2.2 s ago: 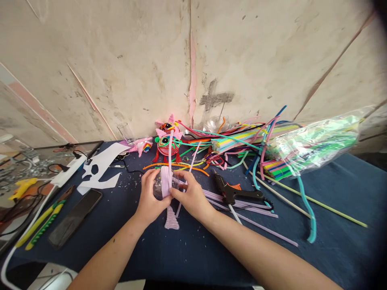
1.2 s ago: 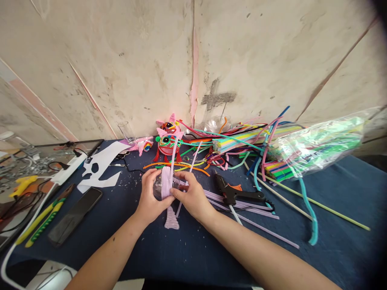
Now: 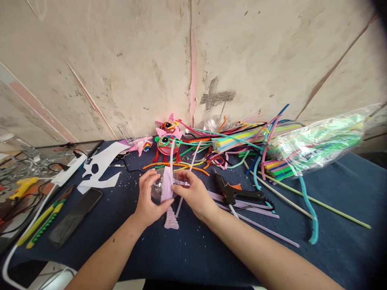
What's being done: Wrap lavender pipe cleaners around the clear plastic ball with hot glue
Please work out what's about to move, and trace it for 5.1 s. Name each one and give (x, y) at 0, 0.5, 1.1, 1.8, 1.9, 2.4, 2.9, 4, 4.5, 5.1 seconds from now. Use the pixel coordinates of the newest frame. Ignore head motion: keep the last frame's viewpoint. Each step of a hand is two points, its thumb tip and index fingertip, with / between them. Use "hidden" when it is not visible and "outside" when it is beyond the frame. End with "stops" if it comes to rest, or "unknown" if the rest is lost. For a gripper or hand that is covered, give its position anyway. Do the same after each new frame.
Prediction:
left hand: (169, 195)/(160, 177) (169, 194)/(161, 176) (169, 193)/(164, 176) (170, 195)/(165, 180) (170, 195)/(165, 180) (169, 195)/(165, 181) (168, 192)/(163, 181) (164, 193)/(166, 178) stops

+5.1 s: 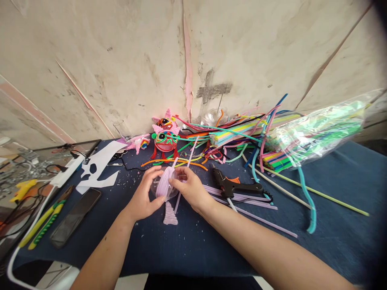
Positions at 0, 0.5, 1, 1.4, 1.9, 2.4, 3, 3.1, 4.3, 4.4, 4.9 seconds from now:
black hot glue gun: (227, 186) (227, 186) (227, 186) (227, 186) (227, 186) (227, 186) (227, 186) (227, 186) (191, 177) (188, 177) (185, 186)
left hand: (164, 194)/(164, 174) (165, 189)/(163, 175) (166, 191)/(164, 177) (166, 191)/(163, 177) (165, 195)/(165, 173) (164, 186)/(162, 174) (159, 182)/(156, 172) (157, 181)/(154, 171) stops
right hand: (169, 179)/(174, 172) (169, 181)/(173, 173) (169, 179)/(173, 173) (171, 179)/(173, 173) (172, 176)/(175, 172) (172, 173)/(174, 172) (192, 160)/(188, 160) (206, 156)/(201, 155) (189, 186)/(189, 194) (185, 186)/(186, 195) (185, 192)/(190, 199)

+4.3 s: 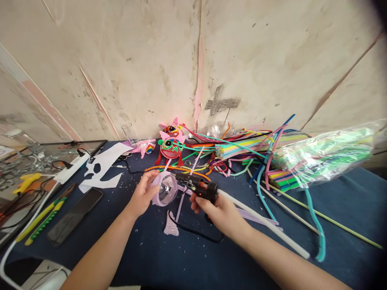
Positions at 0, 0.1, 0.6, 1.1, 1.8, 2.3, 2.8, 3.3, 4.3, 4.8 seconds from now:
black hot glue gun: (198, 187) (195, 187) (191, 196) (190, 198) (192, 196) (193, 197) (210, 192) (224, 200) stops
right hand: (196, 196)/(195, 204) (192, 196)/(191, 205) (191, 202)/(196, 210) (190, 204)/(194, 210) (190, 203)/(195, 209) (191, 203)/(196, 209) (201, 198)/(200, 195) (232, 199)/(226, 194) (168, 181)/(170, 179) (168, 180)/(170, 180)

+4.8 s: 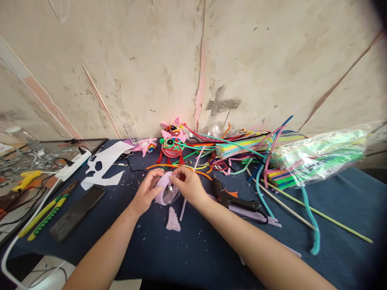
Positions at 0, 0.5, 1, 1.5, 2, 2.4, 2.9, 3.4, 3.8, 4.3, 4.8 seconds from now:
clear plastic ball wrapped with lavender pipe cleaners: (167, 188) (164, 192) (162, 193) (163, 194) (163, 194) (162, 194) (161, 194) (160, 197) (160, 198) (158, 194) (161, 191)
left hand: (162, 186)/(163, 176) (160, 184)/(159, 180) (162, 190)/(157, 182) (162, 190)/(157, 183) (155, 182)/(156, 183) (154, 177)/(157, 180) (155, 180)/(155, 181) (161, 189)/(159, 180) (160, 193)/(158, 181) (157, 196)/(151, 179) (160, 197)/(155, 179)
right hand: (171, 177)/(173, 177) (167, 181)/(168, 180) (169, 181)/(166, 178) (171, 182)/(172, 182) (170, 182)/(172, 183) (170, 182)/(172, 183) (169, 182)/(172, 184) (166, 187)/(168, 187) (170, 183)/(170, 183) (167, 186)/(166, 179) (168, 186)/(169, 178)

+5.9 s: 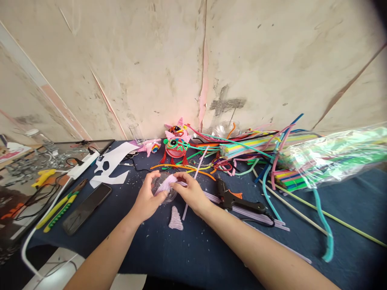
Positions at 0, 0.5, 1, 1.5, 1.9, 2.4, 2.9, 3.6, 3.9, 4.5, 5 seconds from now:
clear plastic ball wrapped with lavender pipe cleaners: (165, 188) (165, 187) (164, 187) (163, 186) (161, 185) (158, 183) stops
black hot glue gun: (228, 197) (228, 197) (228, 197) (228, 197) (228, 197) (229, 198) (222, 179) (178, 187) (178, 186) (176, 189) (181, 186)
left hand: (164, 191)/(161, 175) (166, 189)/(160, 175) (164, 184)/(159, 173) (164, 182)/(158, 172) (161, 182)/(156, 172) (156, 177)/(152, 170) stops
right hand: (172, 183)/(172, 177) (171, 185)/(173, 177) (180, 172)/(179, 169) (180, 184)/(176, 184) (226, 187)/(221, 180) (243, 205)/(230, 194) (214, 184)/(212, 195) (177, 194)/(179, 200) (176, 194)/(181, 200) (176, 196)/(180, 202) (178, 193)/(182, 199)

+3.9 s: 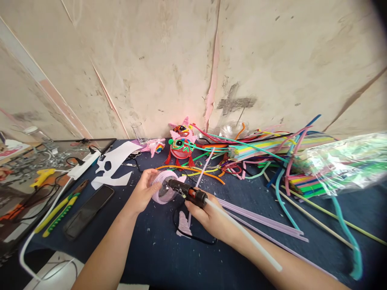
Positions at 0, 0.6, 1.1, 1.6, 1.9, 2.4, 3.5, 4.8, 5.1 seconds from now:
black hot glue gun: (189, 193) (187, 195) (192, 192) (191, 193) (194, 192) (210, 209) (232, 199) stops
right hand: (187, 200)/(192, 208) (186, 203)/(191, 209) (189, 200)/(193, 206) (189, 201)/(193, 207) (191, 199)/(194, 206) (204, 206)/(200, 198) (178, 183)/(175, 187) (174, 186)/(164, 184) (174, 187)/(166, 184)

